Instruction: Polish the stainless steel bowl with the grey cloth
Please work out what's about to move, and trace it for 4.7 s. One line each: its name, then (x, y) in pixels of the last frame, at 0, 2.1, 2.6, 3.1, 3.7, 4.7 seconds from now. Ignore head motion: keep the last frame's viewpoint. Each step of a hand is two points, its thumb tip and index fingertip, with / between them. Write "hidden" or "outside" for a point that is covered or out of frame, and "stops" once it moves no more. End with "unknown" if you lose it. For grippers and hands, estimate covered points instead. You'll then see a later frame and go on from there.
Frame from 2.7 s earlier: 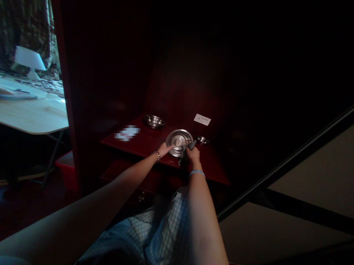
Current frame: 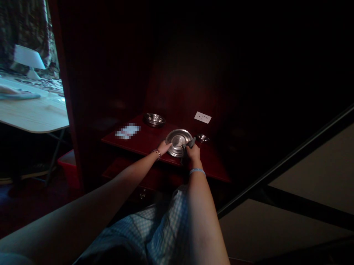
large stainless steel bowl: (179, 142) (181, 138) (179, 133) stops
grey cloth: (188, 148) hidden (180, 146) (182, 147) (175, 147) (180, 147)
left hand: (173, 144)/(174, 141) (173, 138)/(172, 133) (175, 142)/(173, 134) (171, 138)/(171, 135) (172, 139)/(172, 138) (175, 143)/(175, 138)

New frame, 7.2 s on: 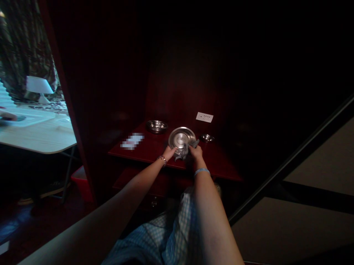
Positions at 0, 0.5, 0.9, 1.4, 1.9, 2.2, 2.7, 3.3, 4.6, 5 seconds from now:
left hand: (178, 147)/(178, 142) (176, 146)/(176, 142) (175, 145)/(176, 144) (177, 144)/(175, 140) (181, 150)/(182, 148) (179, 149)/(181, 149) unknown

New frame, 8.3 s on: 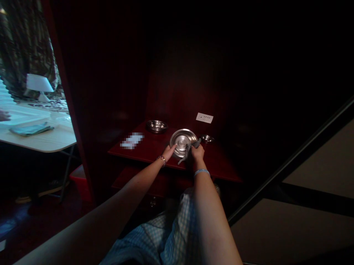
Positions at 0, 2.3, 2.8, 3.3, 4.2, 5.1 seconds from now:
left hand: (178, 143)/(178, 142) (177, 147)/(178, 144) (177, 148)/(178, 146) (181, 147)/(180, 144) (179, 146)/(175, 139) (181, 155)/(184, 154)

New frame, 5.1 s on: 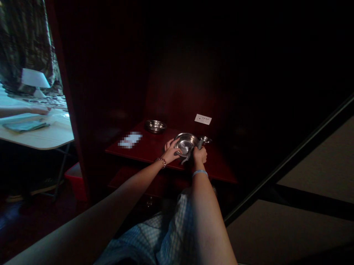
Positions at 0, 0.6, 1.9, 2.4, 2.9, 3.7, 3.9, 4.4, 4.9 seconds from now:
grey cloth: (192, 151) (191, 152) (187, 146) (188, 146) (189, 147) (182, 140) (182, 141) (182, 141) (185, 140)
left hand: (179, 156)/(182, 154) (184, 156)/(183, 156) (174, 141)/(176, 145) (175, 142)/(178, 146) (175, 142)/(178, 147) (175, 144)/(178, 144) stops
right hand: (196, 147)/(198, 147) (196, 147)/(197, 147) (192, 141)/(191, 143) unknown

